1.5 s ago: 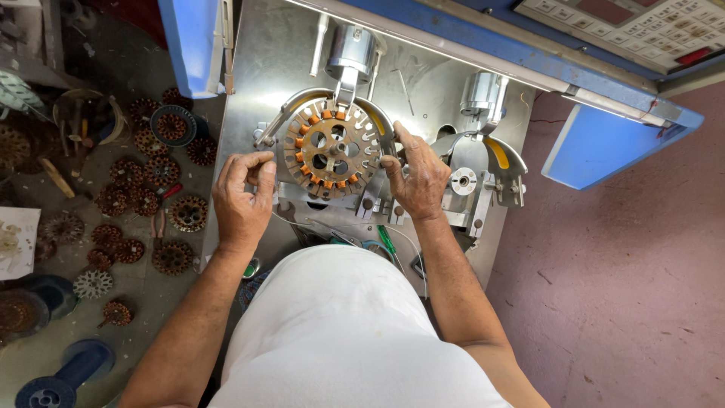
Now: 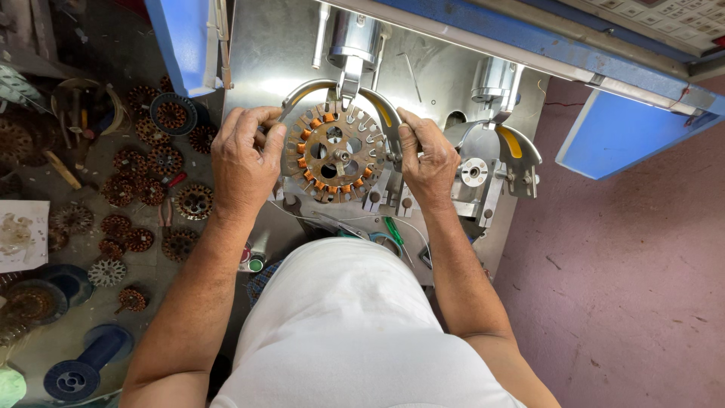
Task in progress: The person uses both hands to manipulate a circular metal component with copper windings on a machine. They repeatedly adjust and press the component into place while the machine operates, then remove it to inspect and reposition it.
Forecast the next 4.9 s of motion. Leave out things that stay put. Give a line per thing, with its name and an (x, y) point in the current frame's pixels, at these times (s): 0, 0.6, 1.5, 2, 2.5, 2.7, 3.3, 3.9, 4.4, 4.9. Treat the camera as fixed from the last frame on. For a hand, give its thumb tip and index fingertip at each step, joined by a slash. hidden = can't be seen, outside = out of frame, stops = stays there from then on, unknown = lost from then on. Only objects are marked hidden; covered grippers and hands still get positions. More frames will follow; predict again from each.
circular metal stator with copper windings: (334, 153) (335, 140) (335, 134) stops
left hand: (282, 127)/(277, 115) (264, 183)/(249, 165) (274, 212)/(252, 196) (273, 210)/(251, 194) (269, 207)/(250, 192) (269, 205)/(250, 191) (271, 203)/(252, 189) (271, 207)/(252, 191) (253, 184)/(238, 168) (266, 159)/(248, 134)
right hand: (400, 126)/(399, 113) (399, 125)/(399, 112) (409, 125)/(413, 107) (408, 125)/(412, 107) (407, 126)/(412, 109) (407, 127)/(410, 110) (403, 128)/(404, 117) stops

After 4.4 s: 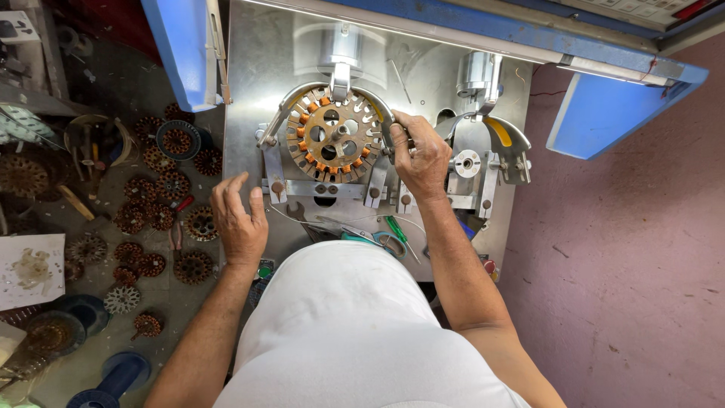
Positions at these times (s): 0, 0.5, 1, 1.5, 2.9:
left hand: (259, 189)/(244, 175) (269, 161)/(252, 139) (276, 158)/(259, 132) stops

